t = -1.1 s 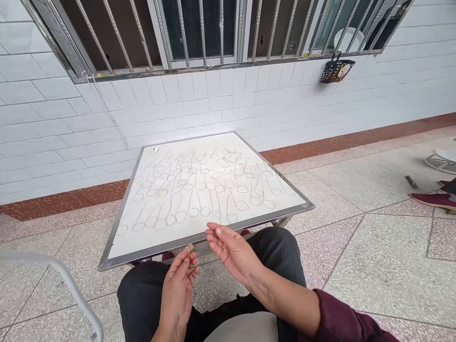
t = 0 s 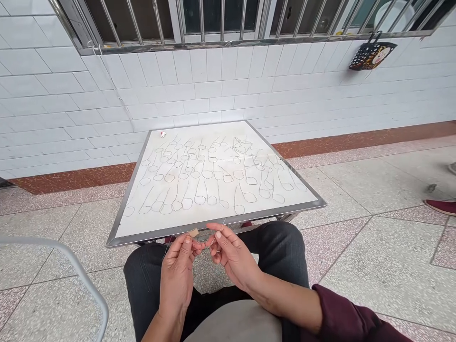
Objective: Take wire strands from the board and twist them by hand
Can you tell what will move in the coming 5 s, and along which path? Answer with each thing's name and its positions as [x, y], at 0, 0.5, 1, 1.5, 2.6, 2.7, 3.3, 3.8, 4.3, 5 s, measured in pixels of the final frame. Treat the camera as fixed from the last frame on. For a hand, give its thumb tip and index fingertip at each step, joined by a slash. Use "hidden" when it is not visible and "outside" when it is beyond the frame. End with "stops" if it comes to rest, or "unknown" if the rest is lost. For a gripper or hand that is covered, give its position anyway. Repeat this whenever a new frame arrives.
thin wire strand: [199, 235] [200, 245] [199, 251] [202, 250] [205, 259] [205, 260] [205, 260] [200, 257] [203, 254] [209, 255]
left hand: [190, 237]/[195, 237] [197, 241]/[200, 250] [206, 249]/[209, 265] [210, 251]/[213, 268] [213, 262]/[217, 279] [212, 263]/[216, 281] [208, 266]/[213, 285] [203, 263]/[207, 282] [201, 264]/[205, 280] [206, 265]/[212, 288]
right hand: [216, 233]/[208, 227] [214, 240]/[204, 225] [217, 256]/[198, 245] [219, 262]/[201, 246] [208, 258]/[210, 265] [210, 260]/[212, 267] [212, 260]/[210, 265] [204, 258]/[201, 260] [204, 250]/[206, 259] [206, 229]/[210, 234]

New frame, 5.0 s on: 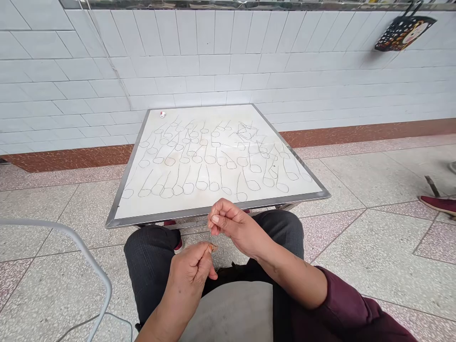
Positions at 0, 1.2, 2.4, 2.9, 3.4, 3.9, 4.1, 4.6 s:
thin wire strand: [212, 241] [212, 247] [206, 241] [203, 237] [196, 234] [196, 237] [200, 238] [201, 228]
left hand: [209, 250]/[214, 273] [213, 249]/[216, 270] [208, 243]/[214, 247] [198, 236]/[206, 247] [198, 238]/[205, 248] [199, 239]/[206, 251] [202, 242]/[208, 255] [201, 232]/[211, 232]
right hand: [211, 215]/[214, 221] [209, 241]/[209, 237] [213, 240]/[208, 244] [211, 242]/[211, 237] [213, 235]/[213, 237] [213, 242]/[211, 241] [213, 244]/[208, 243] [216, 236]/[212, 234]

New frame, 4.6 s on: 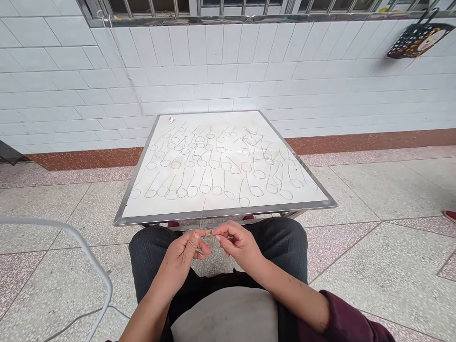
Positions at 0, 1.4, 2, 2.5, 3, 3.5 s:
left hand: [201, 233]/[211, 234] [205, 239]/[211, 238] [192, 231]/[197, 231] [198, 234]/[202, 238] [201, 236]/[205, 244] [204, 236]/[207, 245]

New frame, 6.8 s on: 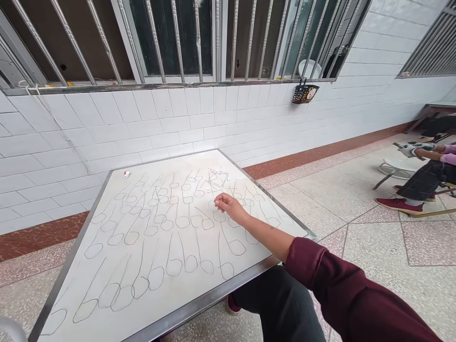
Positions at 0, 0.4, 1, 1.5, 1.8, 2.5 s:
thin wire strand: hidden hidden [182, 337] outside outside outside
thin wire strand: [209, 199] [208, 219] [194, 303] [175, 321] outside outside
right hand: [217, 202]/[216, 204] [218, 229]/[218, 229] [197, 318]/[199, 316] outside outside outside

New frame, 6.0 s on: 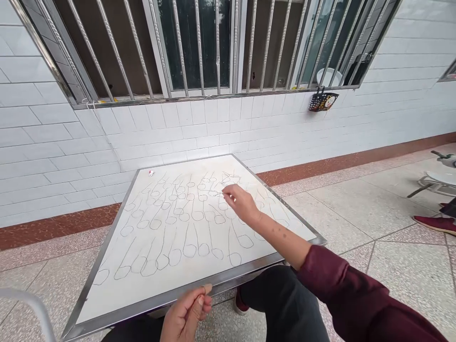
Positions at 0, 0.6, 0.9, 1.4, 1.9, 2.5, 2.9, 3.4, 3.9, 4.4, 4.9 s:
thin wire strand: [202, 289] [188, 310] [182, 320] [176, 315] [197, 333] [193, 328] [179, 322] [176, 322] outside outside outside
thin wire strand: [220, 193] [202, 282] [199, 339] [218, 295] [215, 328] [207, 328] outside [186, 337] outside outside outside
left hand: [204, 298]/[213, 290] [191, 318]/[198, 310] [184, 323]/[190, 310] [201, 333]/[200, 305] [195, 334]/[205, 327] [199, 335]/[197, 325] [185, 329]/[185, 323] [183, 331]/[182, 324] [188, 341]/outside outside outside
right hand: [226, 195]/[225, 195] [208, 283]/[204, 283] outside/[200, 339] [220, 299]/[220, 304] [214, 297]/[215, 302] [213, 309]/[208, 305] outside [209, 332]/[205, 336] [208, 340]/[190, 323] outside/[188, 338] [214, 340]/outside

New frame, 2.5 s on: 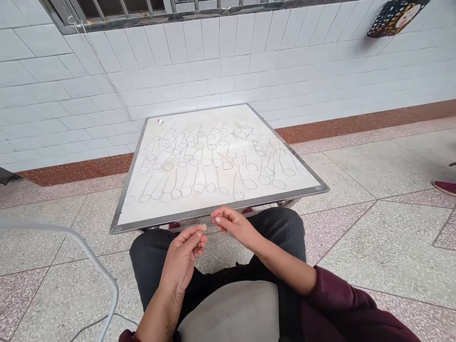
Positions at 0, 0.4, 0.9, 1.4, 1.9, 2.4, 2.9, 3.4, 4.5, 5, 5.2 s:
thin wire strand: [199, 229] [189, 225] [187, 224] [190, 236] [197, 241] [202, 241] [206, 244] [206, 245] [203, 246] [189, 236] [189, 238]
thin wire strand: [210, 230] [200, 236] [194, 232] [195, 236] [198, 240] [205, 241] [208, 242] [207, 245] [212, 256] [201, 238] [200, 239]
left hand: [204, 231]/[203, 229] [194, 228]/[193, 227] [193, 228]/[192, 226] [196, 233]/[200, 248] [202, 237]/[205, 257] [208, 238]/[210, 253] [209, 243]/[216, 257] [211, 247]/[217, 267] [206, 246]/[218, 261] [197, 240]/[205, 251] [196, 239]/[203, 257]
right hand: [216, 220]/[212, 219] [209, 238]/[204, 237] [212, 231]/[209, 234] [211, 235]/[198, 226] [213, 251]/[196, 236] [215, 238]/[207, 241] [214, 233]/[208, 238] [204, 245]/[208, 251] [238, 185]/[239, 188] [207, 238]/[204, 237] [210, 238]/[208, 239]

